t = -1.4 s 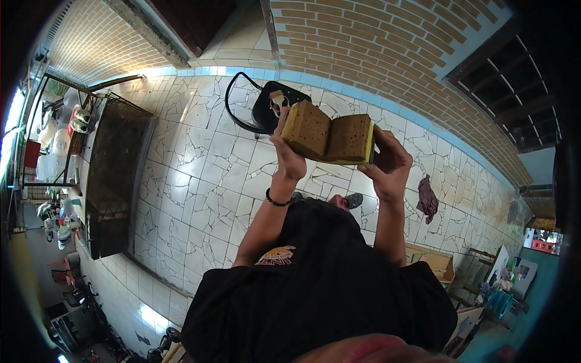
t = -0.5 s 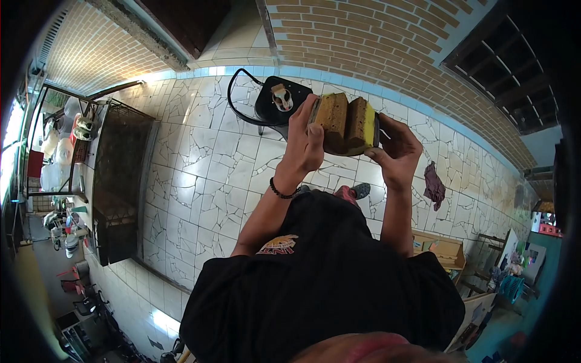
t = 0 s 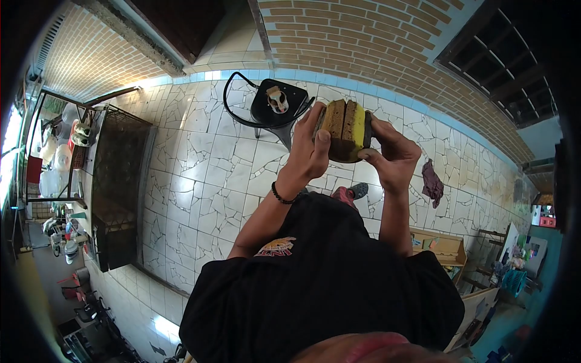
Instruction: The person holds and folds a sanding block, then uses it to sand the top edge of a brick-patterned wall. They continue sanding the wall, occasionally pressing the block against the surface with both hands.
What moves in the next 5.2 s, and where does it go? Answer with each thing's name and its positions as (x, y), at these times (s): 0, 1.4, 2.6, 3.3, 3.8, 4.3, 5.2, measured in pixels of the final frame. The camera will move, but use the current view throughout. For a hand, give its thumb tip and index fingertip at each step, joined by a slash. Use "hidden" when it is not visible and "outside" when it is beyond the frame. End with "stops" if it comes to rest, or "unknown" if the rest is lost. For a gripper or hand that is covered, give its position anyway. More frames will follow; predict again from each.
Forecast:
brown and yellow sponge block with black backing: (345, 130) (336, 133) (350, 127) (358, 135) (372, 134) (398, 135) (473, 121)
left hand: (328, 131)/(329, 113) (336, 159)/(346, 108) (350, 150)/(340, 105) (355, 151)/(347, 113) (370, 154)/(368, 116) (396, 147)/(395, 119) (473, 128)/(471, 109)
right hand: (357, 155)/(371, 122) (331, 162)/(343, 102) (339, 157)/(353, 110) (347, 162)/(359, 116) (360, 156)/(376, 123) (387, 154)/(401, 127) (467, 131)/(473, 117)

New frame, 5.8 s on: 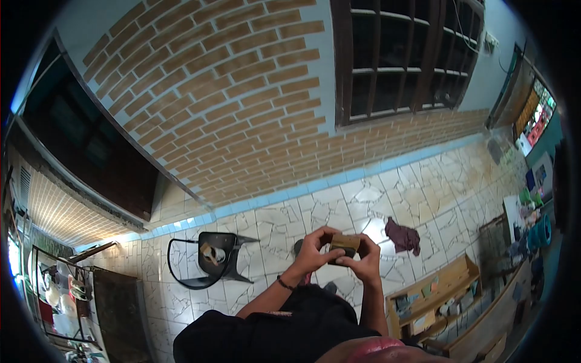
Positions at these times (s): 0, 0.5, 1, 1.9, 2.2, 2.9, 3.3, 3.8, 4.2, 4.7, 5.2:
brown and yellow sponge block with black backing: (344, 247) (303, 173) (255, 144) (268, 81) (268, 80) (265, 70) (263, 64) (283, 71) (287, 73) (290, 66) (267, 56)
left hand: (341, 253)/(339, 233) (302, 179)/(297, 164) (256, 149)/(250, 140) (273, 95)/(252, 76) (271, 96)/(249, 73) (263, 89)/(254, 83) (250, 77)/(248, 74) (261, 83)/(261, 76) (261, 83)/(267, 78) (269, 76)/(272, 73) (250, 78)/(254, 70)
right hand: (336, 260)/(348, 237) (298, 187)/(306, 165) (254, 156)/(255, 141) (268, 95)/(275, 69) (269, 93)/(278, 67) (249, 85)/(284, 60) (271, 73)/(303, 55) (298, 77)/(301, 70) (304, 82)/(302, 73) (295, 74)/(300, 67) (275, 60)/(276, 56)

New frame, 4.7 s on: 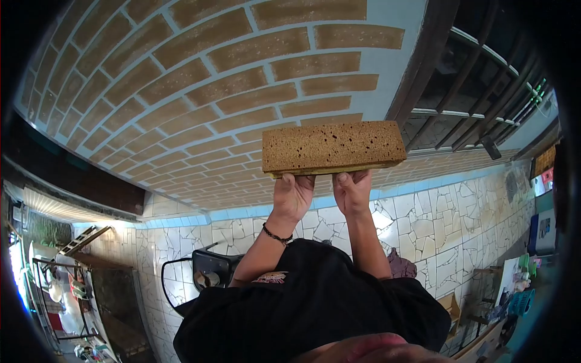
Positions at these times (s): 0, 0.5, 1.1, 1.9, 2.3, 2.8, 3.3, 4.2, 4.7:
brown and yellow sponge block with black backing: (332, 147) (284, 116) hidden hidden hidden hidden hidden hidden hidden
left hand: (283, 177)/(292, 151) (242, 192)/(254, 136) (188, 170)/(194, 148) (164, 117)/(160, 99) (166, 110)/(153, 79) (162, 115)/(149, 89) (168, 117)/(158, 91) (174, 122)/(167, 99) (175, 125)/(170, 102)
right hand: (338, 178)/(350, 145) (302, 139)/(305, 113) unknown

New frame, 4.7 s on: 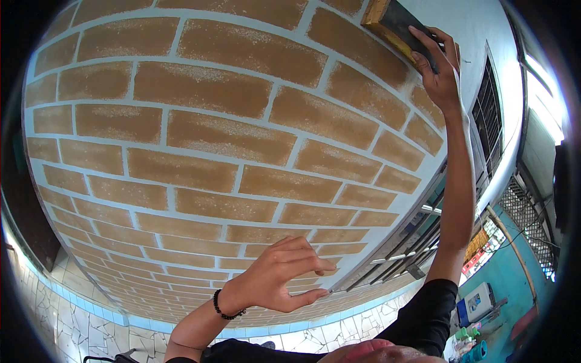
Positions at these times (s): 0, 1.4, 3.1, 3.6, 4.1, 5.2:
brown and yellow sponge block with black backing: (406, 32) (406, 34) hidden hidden hidden (396, 83)
left hand: (323, 291)/(333, 271) (314, 283)/(321, 264) unknown

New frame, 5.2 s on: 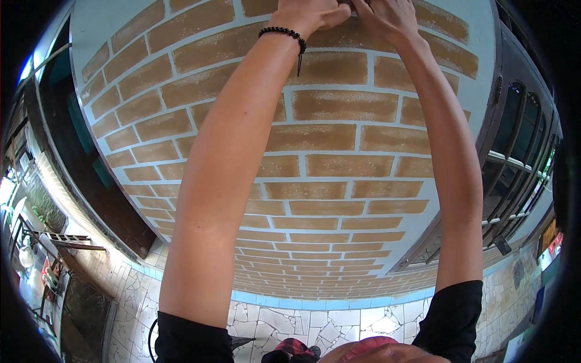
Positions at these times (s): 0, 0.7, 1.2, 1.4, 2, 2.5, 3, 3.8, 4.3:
brown and yellow sponge block with black backing: (349, 5) outside outside outside outside outside outside hidden hidden
left hand: outside outside outside outside outside (360, 1)/outside (358, 6)/outside outside outside

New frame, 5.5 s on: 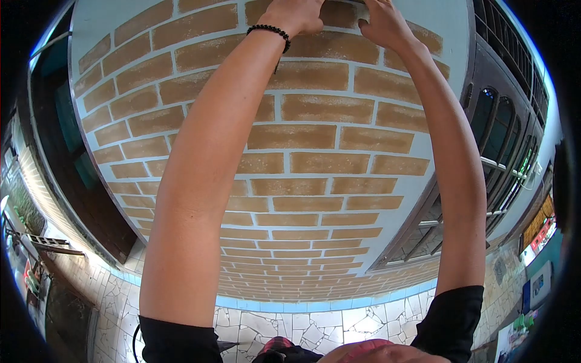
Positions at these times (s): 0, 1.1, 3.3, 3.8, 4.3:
brown and yellow sponge block with black backing: (350, 3) hidden hidden hidden outside
right hand: (367, 22)/outside (366, 3)/outside unknown

